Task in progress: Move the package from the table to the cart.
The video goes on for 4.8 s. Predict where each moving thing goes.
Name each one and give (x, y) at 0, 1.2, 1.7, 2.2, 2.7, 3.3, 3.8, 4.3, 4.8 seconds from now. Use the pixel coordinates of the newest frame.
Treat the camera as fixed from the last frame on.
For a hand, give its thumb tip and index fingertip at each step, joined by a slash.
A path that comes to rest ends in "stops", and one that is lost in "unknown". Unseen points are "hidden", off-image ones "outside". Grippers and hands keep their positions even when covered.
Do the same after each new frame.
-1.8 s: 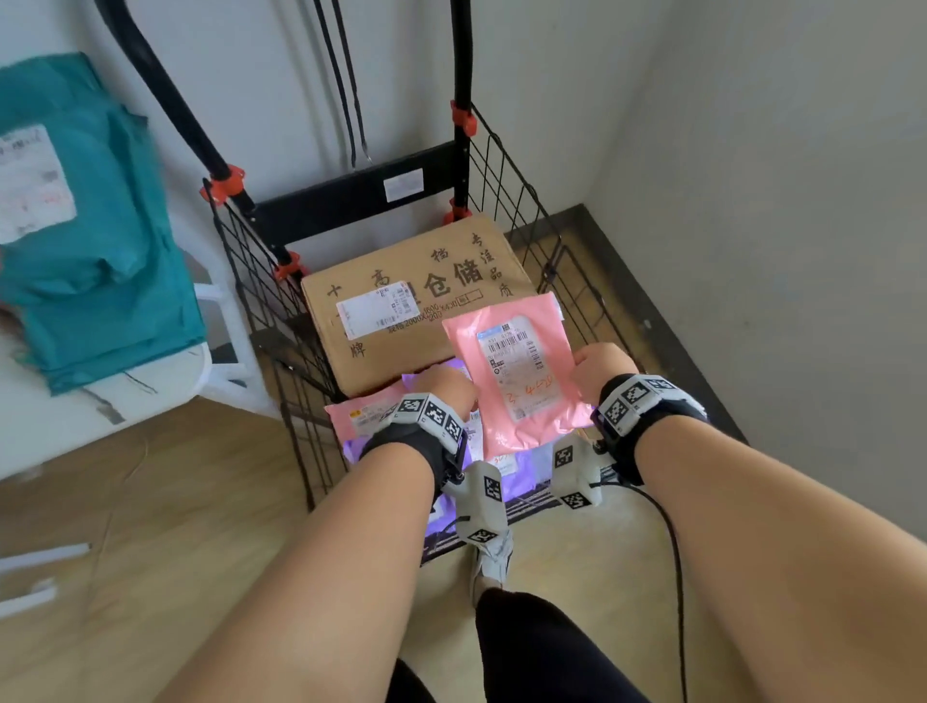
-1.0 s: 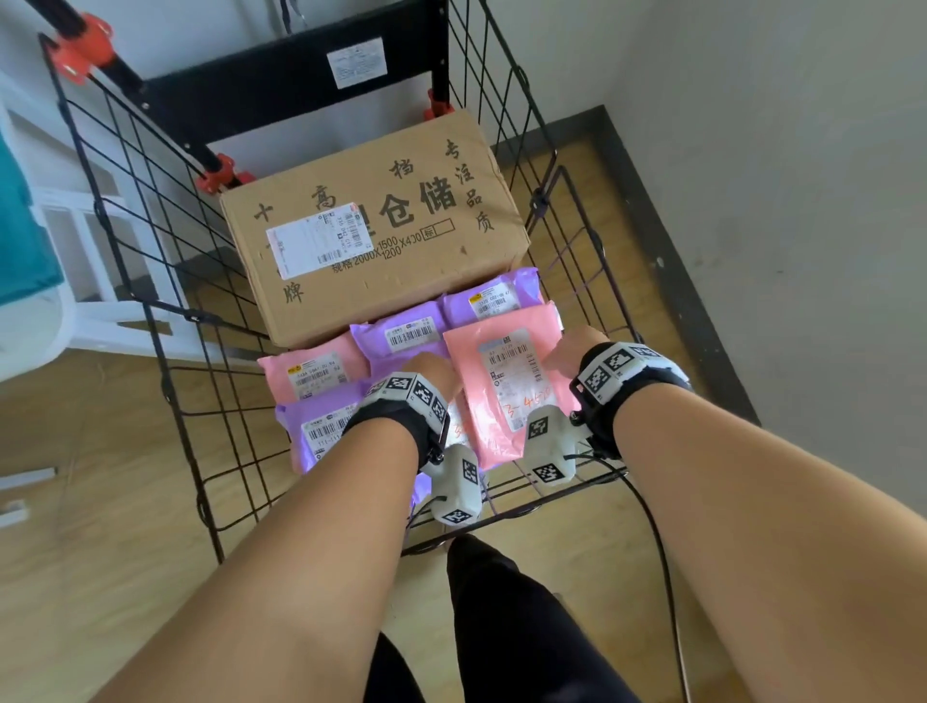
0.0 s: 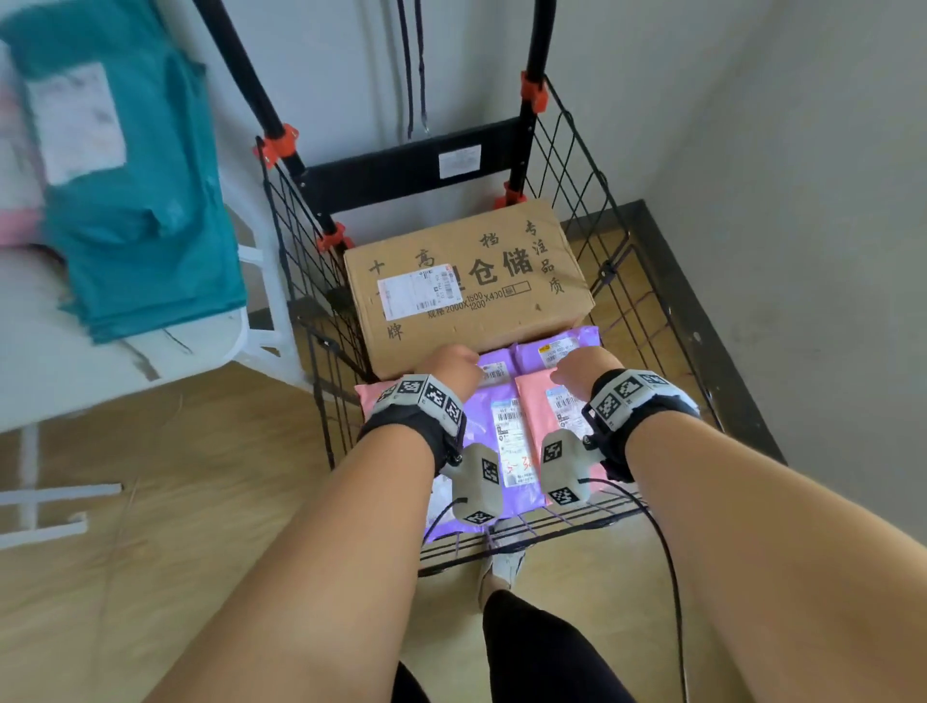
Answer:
pink mailer with blue-marked label: outside outside outside outside outside outside outside (256, 375) (510, 363)
left hand: (474, 369)/(480, 363) outside outside outside outside outside outside (175, 391)/(143, 418) (460, 371)/(466, 385)
right hand: (559, 385)/(566, 380) outside outside (7, 186)/(55, 162) (0, 187)/(27, 194) outside outside/(27, 362) (303, 404)/(310, 396) (545, 387)/(543, 366)

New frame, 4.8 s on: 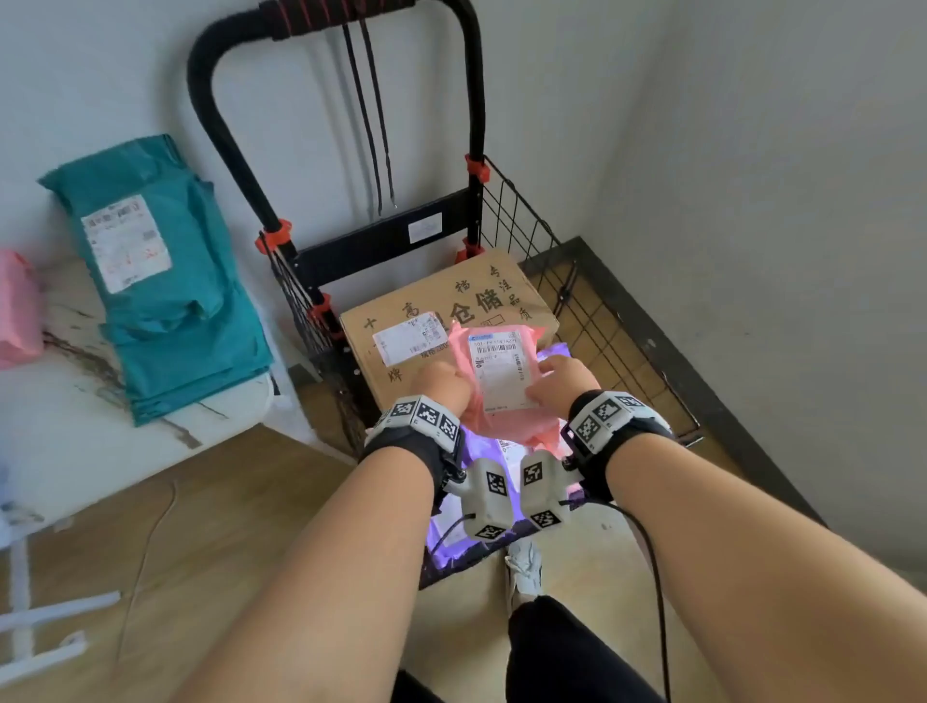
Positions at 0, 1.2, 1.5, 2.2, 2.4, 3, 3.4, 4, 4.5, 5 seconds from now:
pink mailer with blue-marked label: (503, 377) (549, 376) (551, 379) (552, 388) stops
left hand: (464, 390)/(471, 400) (524, 413)/(526, 406) (526, 424)/(529, 420) (489, 395)/(488, 374) (437, 391)/(435, 365) (112, 480)/(117, 463) outside outside outside outside
right hand: (535, 390)/(530, 376) (575, 397)/(550, 373) (574, 404)/(550, 370) (564, 365)/(554, 346) (521, 365)/(499, 342) (229, 445)/(226, 404) (56, 491)/(53, 444) outside outside outside

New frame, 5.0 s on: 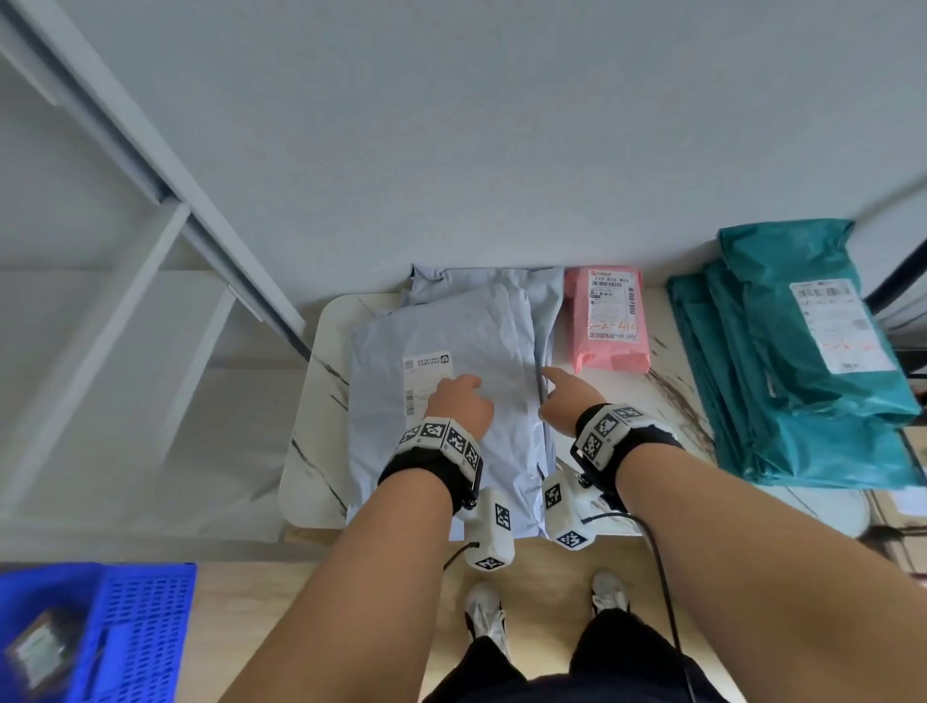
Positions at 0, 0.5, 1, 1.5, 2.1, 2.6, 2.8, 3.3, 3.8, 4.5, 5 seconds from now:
small pink mailer with red handwriting: (610, 317) (610, 317) (608, 318) (633, 316) (831, 398) outside outside outside outside outside outside
left hand: (478, 401)/(476, 378) (558, 340)/(563, 338) (591, 339)/(588, 345) (618, 346)/(620, 349) (783, 436)/(780, 443) outside outside outside outside outside outside
right hand: (549, 405)/(537, 369) (645, 353)/(641, 330) (645, 332)/(640, 343) (684, 341)/(665, 345) (888, 460)/(865, 434) outside outside outside outside outside outside

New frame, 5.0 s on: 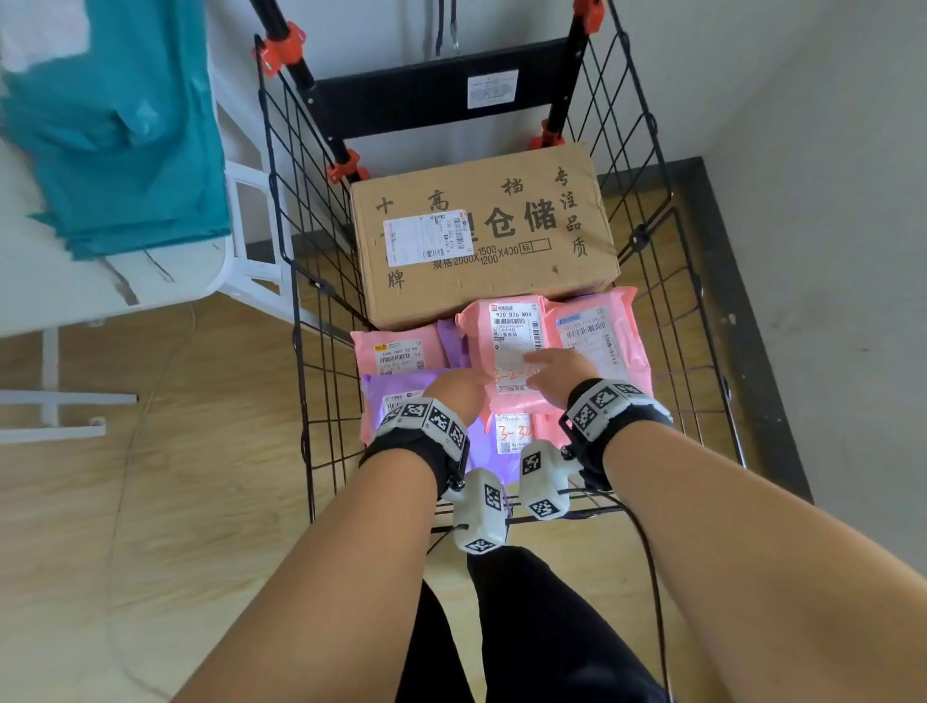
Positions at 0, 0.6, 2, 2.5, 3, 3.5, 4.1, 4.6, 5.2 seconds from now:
teal mailer with red handwriting: (84, 65) (84, 65) (84, 65) (71, 4) outside outside (193, 331) (454, 375) (410, 388)
left hand: (473, 388)/(485, 375) (365, 372)/(385, 346) outside (11, 60)/(38, 87) outside outside (168, 415)/(146, 438) (421, 414)/(426, 409) (392, 412)/(365, 382)
right hand: (540, 379)/(522, 353) (463, 346)/(464, 329) (10, 167)/(69, 115) (57, 49)/(107, 17) outside/(14, 13) outside (204, 459)/(278, 382) (482, 427)/(526, 394) (432, 407)/(450, 403)

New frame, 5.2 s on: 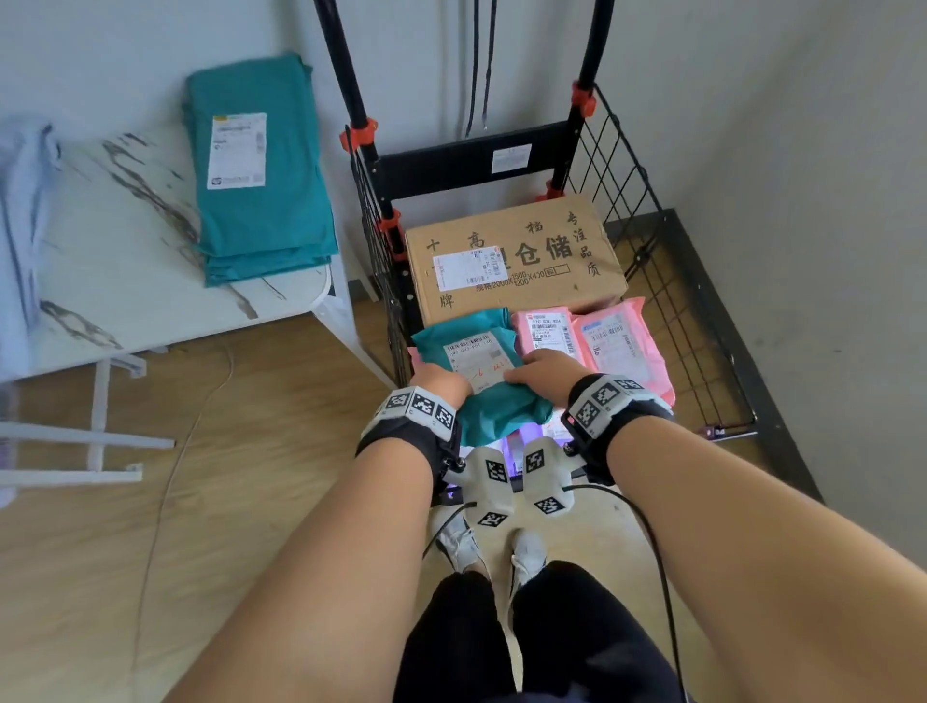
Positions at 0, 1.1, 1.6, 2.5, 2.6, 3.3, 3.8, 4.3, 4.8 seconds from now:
teal mailer with red handwriting: (479, 371) (477, 383) (480, 382) (461, 415) stops
teal mailer with yellow-marked label: (256, 162) (256, 162) (256, 162) (256, 162) (256, 162) (256, 162) (288, 178) (287, 193) (282, 189)
left hand: (466, 391)/(437, 374) (465, 420)/(448, 407) (469, 424)/(450, 412) (393, 330)/(395, 340) (349, 328)/(355, 336) (124, 285)/(156, 284) (182, 193)/(189, 198) (211, 192)/(211, 211) (179, 219)/(167, 216)
right hand: (505, 377)/(514, 379) (493, 409)/(499, 393) (499, 405)/(506, 395) (482, 326)/(487, 316) (454, 311)/(460, 301) (250, 275)/(273, 261) (270, 206)/(286, 199) (290, 195)/(300, 189) (283, 243)/(285, 240)

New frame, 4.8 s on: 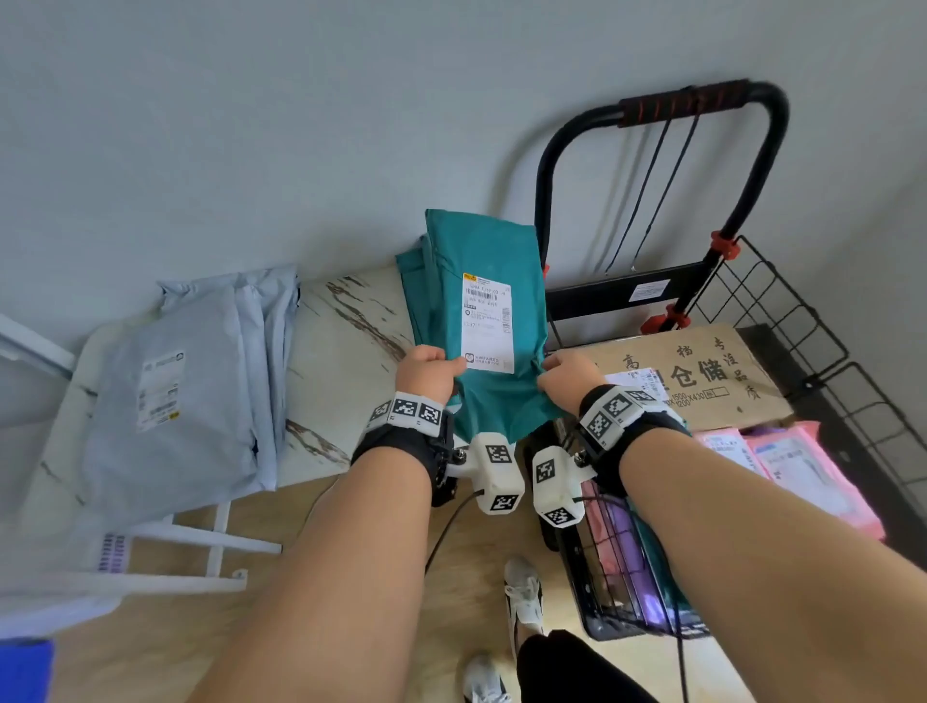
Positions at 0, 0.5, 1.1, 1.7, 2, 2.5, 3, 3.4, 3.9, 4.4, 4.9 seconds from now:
teal mailer with yellow-marked label: (490, 325) (640, 402) (786, 417) (756, 388) (739, 390) (749, 389) (733, 372) stops
teal mailer with white label: (414, 290) (414, 290) (414, 290) (414, 290) (414, 290) (414, 290) (414, 290) (414, 290) (484, 292) (472, 286) (494, 295)
left hand: (465, 361)/(452, 358) (601, 438)/(592, 431) (751, 434)/(768, 439) (739, 415)/(747, 415) (740, 420)/(740, 419) (741, 409)/(731, 417) (686, 368)/(673, 367) (528, 356)/(521, 342) (443, 340)/(438, 318) (440, 314)/(439, 322) (449, 286)/(442, 316)
right hand: (544, 380)/(537, 376) (694, 466)/(699, 455) (859, 443)/(843, 431) (830, 411)/(803, 376) (796, 414)/(783, 395) (810, 409)/(796, 389) (779, 360)/(771, 344) (631, 340)/(623, 326) (528, 339)/(524, 326) (503, 318)/(506, 311) (529, 318)/(516, 307)

